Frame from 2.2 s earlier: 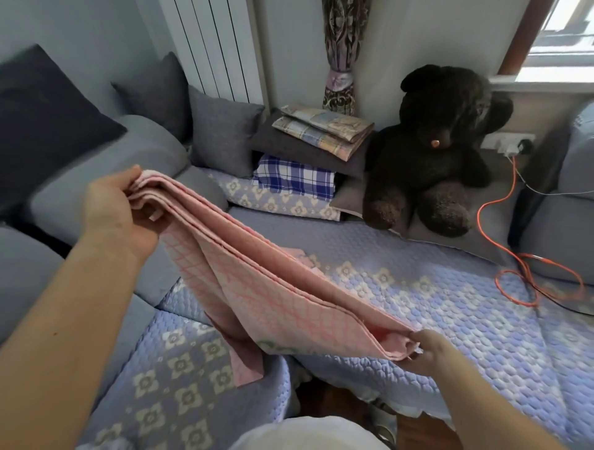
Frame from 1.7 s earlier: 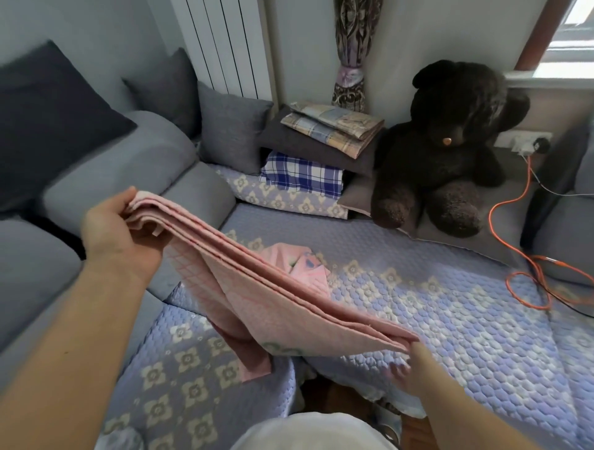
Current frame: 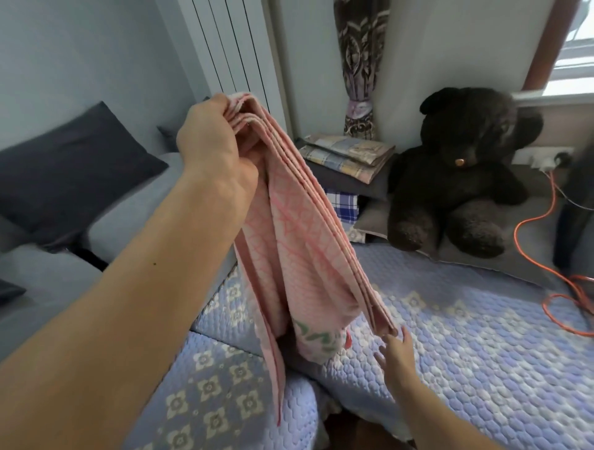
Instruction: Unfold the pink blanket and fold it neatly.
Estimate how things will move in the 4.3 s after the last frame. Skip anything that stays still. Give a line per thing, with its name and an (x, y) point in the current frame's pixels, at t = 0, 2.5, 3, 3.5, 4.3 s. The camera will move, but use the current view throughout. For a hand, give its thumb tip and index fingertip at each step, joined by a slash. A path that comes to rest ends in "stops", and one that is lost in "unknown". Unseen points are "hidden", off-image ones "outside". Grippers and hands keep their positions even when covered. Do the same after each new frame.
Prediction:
pink floral blanket: (302, 255) hidden hidden (212, 143) (319, 223)

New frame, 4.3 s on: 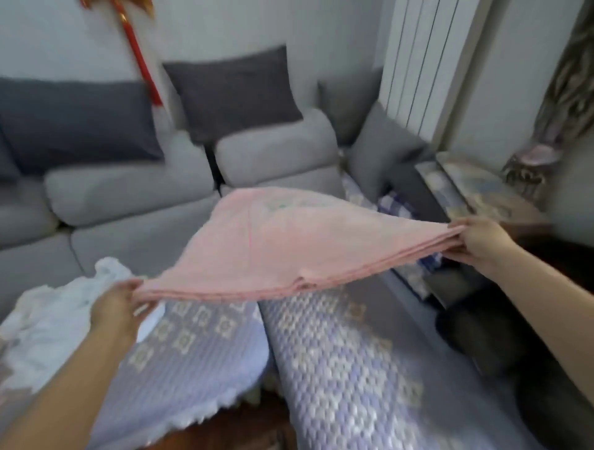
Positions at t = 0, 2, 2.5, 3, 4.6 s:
pink floral blanket: (292, 241) (337, 341) (317, 316) (304, 300) (285, 290)
left hand: (138, 292)/(140, 283) (237, 315)/(233, 312) (252, 297)/(252, 296) (254, 281)/(253, 285) (225, 294)/(226, 296)
right hand: (463, 240)/(451, 229) (331, 448)/outside (303, 382)/(319, 392) (247, 288)/(248, 286) (229, 291)/(232, 290)

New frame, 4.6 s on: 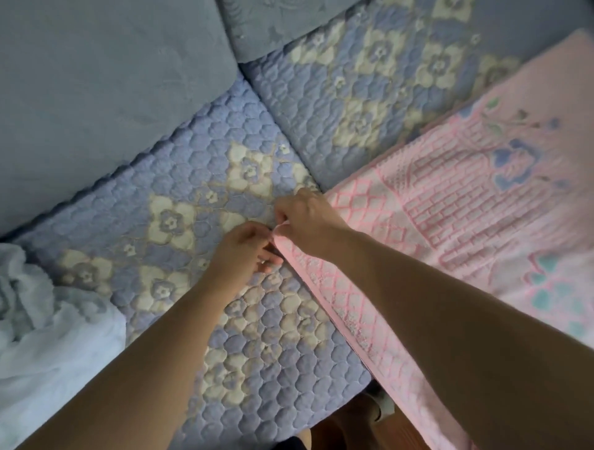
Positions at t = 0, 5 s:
pink floral blanket: (483, 232) outside
left hand: (268, 235)/(273, 242) (497, 448)/(452, 404)
right hand: (274, 224)/(283, 220) outside

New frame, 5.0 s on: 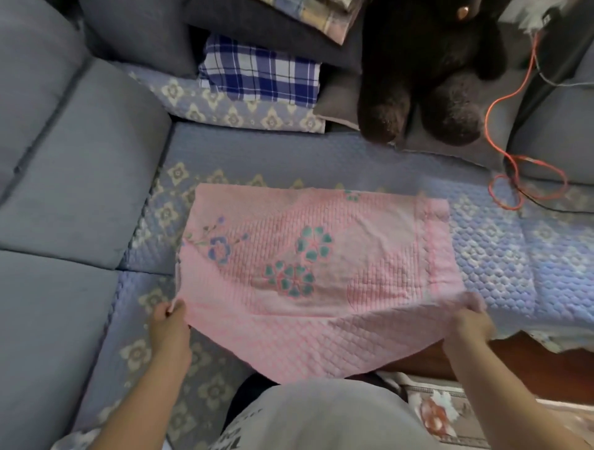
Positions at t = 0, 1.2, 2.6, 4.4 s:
pink floral blanket: (317, 274) (286, 244) (328, 251) (234, 130)
left hand: (182, 299)/(185, 300) (270, 291)/(265, 304) (313, 211)/(326, 200) outside
right hand: (455, 308)/(460, 298) (280, 294)/(281, 304) (314, 375)/(334, 330) outside

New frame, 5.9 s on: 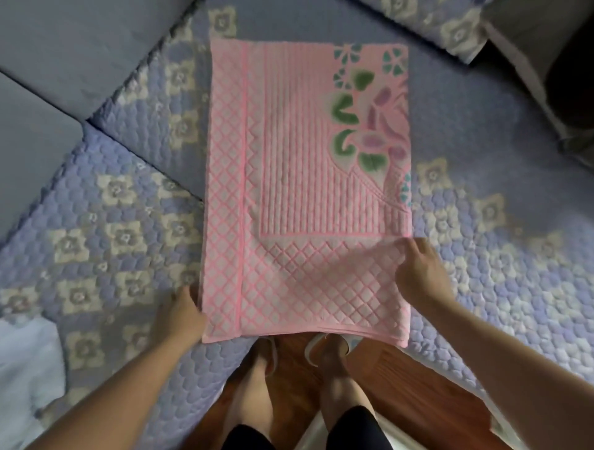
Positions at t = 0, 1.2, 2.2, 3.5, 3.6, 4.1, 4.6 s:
pink floral blanket: (306, 190) (305, 197) (308, 101) (309, 97) (312, 103) (317, 88) (317, 88)
left hand: (202, 308)/(192, 293) (214, 295)/(219, 291) (230, 83)/(216, 93) (305, 114)/(298, 97) (303, 114)/(298, 97) (303, 103)/(298, 82) (269, 71)/(262, 47)
right hand: (411, 263)/(398, 241) (388, 298)/(390, 304) (389, 73)/(395, 84) (399, 144)/(402, 147) (405, 154)/(408, 157) (349, 73)/(365, 53) (332, 36)/(343, 21)

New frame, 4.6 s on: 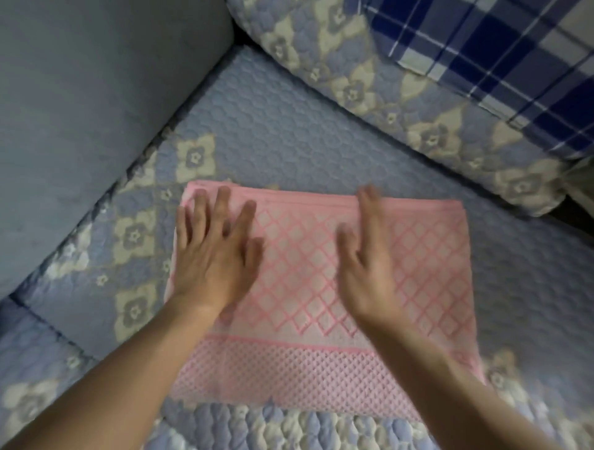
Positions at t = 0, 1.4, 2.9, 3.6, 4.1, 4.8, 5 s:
pink floral blanket: (323, 302) (415, 300) (411, 313) (285, 301) (281, 288) stops
left hand: (254, 241)/(245, 204) (488, 320)/(488, 267) (493, 211)/(438, 195) (291, 275)/(288, 231) (302, 251)/(300, 205) (263, 281)/(244, 234) outside/(182, 426)
right hand: (345, 226)/(360, 194) (455, 241)/(485, 233) (491, 369)/(464, 358) (389, 287)/(383, 291) (330, 263)/(358, 238) (329, 278)/(354, 238) (329, 403)/(314, 316)

